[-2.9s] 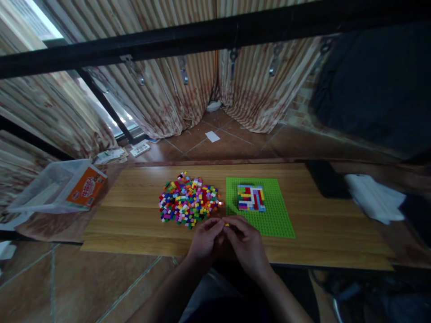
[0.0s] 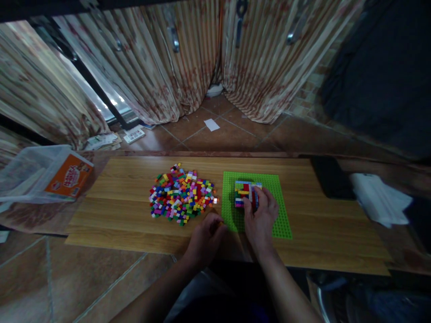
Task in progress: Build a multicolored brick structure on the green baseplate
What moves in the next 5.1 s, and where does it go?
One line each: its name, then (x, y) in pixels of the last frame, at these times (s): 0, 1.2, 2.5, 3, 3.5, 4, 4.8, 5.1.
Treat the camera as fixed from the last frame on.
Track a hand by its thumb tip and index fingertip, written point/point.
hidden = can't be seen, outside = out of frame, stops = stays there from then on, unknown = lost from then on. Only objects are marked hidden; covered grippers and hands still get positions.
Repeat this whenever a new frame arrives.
small yellow-orange brick: hidden (224, 229) (252, 206) (248, 205) hidden hidden hidden hidden
left hand: (225, 226)/(224, 228) (221, 228)/(229, 219) (229, 235)/(235, 228) (228, 235)/(235, 227) (228, 235)/(234, 228) (228, 236)/(234, 228) (227, 235)/(232, 228) (223, 238)/(228, 231)
right hand: (247, 199)/(255, 188) (224, 235)/(222, 225) (249, 208)/(248, 203) (244, 207)/(242, 200) (255, 210)/(252, 199) (255, 203)/(256, 194) (255, 204)/(257, 194) (239, 214)/(234, 206)

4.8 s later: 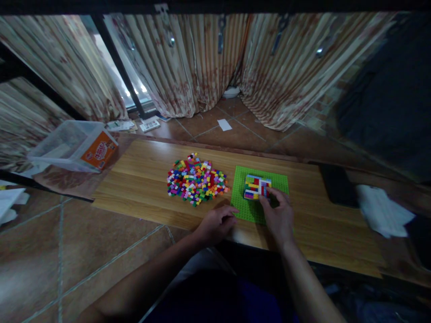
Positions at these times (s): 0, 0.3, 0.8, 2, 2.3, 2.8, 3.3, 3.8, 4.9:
small orange brick: hidden (227, 189) (225, 191) (260, 196) (259, 196) (263, 197) (259, 195) stops
left hand: (234, 219)/(239, 214) (230, 221)/(235, 216) (224, 219)/(229, 220) (227, 218)/(233, 216) stops
right hand: (263, 196)/(266, 188) (248, 201)/(244, 194) (226, 191)/(222, 190) (263, 199)/(263, 199) (262, 198)/(261, 201) (266, 200)/(266, 198) (261, 197)/(261, 197) stops

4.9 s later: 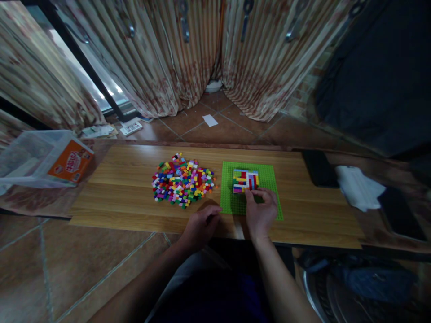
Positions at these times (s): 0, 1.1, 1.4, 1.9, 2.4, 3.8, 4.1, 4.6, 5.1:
green baseplate with brick structure: (251, 189) (251, 189) (251, 189) (249, 190) (261, 201) (252, 193) stops
left hand: (219, 217)/(224, 215) (233, 221)/(238, 212) unknown
right hand: (250, 190)/(251, 193) (253, 188)/(252, 189) (254, 188)/(254, 188) (254, 179)/(245, 172) (266, 188)/(260, 184) (259, 191)/(266, 188) (265, 198)/(268, 191) stops

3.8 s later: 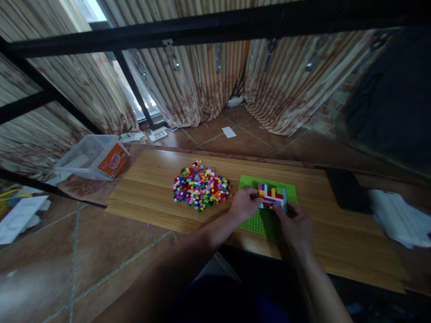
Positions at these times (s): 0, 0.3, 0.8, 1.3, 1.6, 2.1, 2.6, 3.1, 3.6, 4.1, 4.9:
pink brick: hidden hidden hidden hidden (188, 198) (215, 202) (248, 207) (262, 205) stops
left hand: (261, 200)/(264, 199) (237, 213)/(241, 206) (171, 204)/(171, 196) (184, 205)/(186, 195) (188, 203)/(192, 195) (191, 195)/(192, 194) (247, 208)/(252, 209) (261, 206)/(264, 208) (262, 205)/(265, 208) (261, 207)/(265, 210) (226, 215)/(231, 212)
right hand: (276, 204)/(283, 202) (281, 212)/(286, 207) stops

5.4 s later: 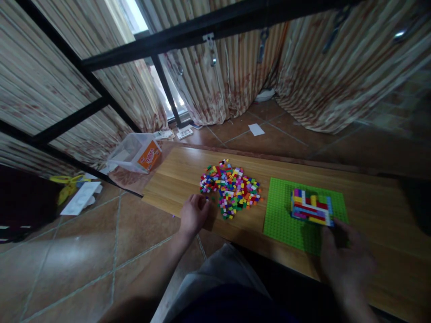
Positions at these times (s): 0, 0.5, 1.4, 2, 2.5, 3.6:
small dark brick: hidden hidden (227, 190) (230, 188) (249, 198) (308, 208)
left hand: (208, 202)/(205, 201) (209, 198)/(211, 197) (226, 191)/(231, 190) (229, 190)/(233, 186) (253, 200)/(251, 199) (304, 215)/(315, 210)

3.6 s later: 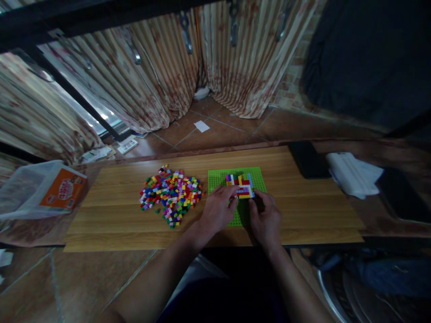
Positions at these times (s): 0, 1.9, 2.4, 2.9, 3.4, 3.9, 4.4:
small yellowish brick: hidden hidden hidden hidden (177, 220) (179, 211) (223, 196)
right hand: (253, 200)/(252, 191) (239, 198)/(240, 198) (239, 193)/(241, 188) (237, 195)/(240, 188) (250, 197)/(251, 189) (258, 199)/(257, 193) (267, 198)/(266, 194)

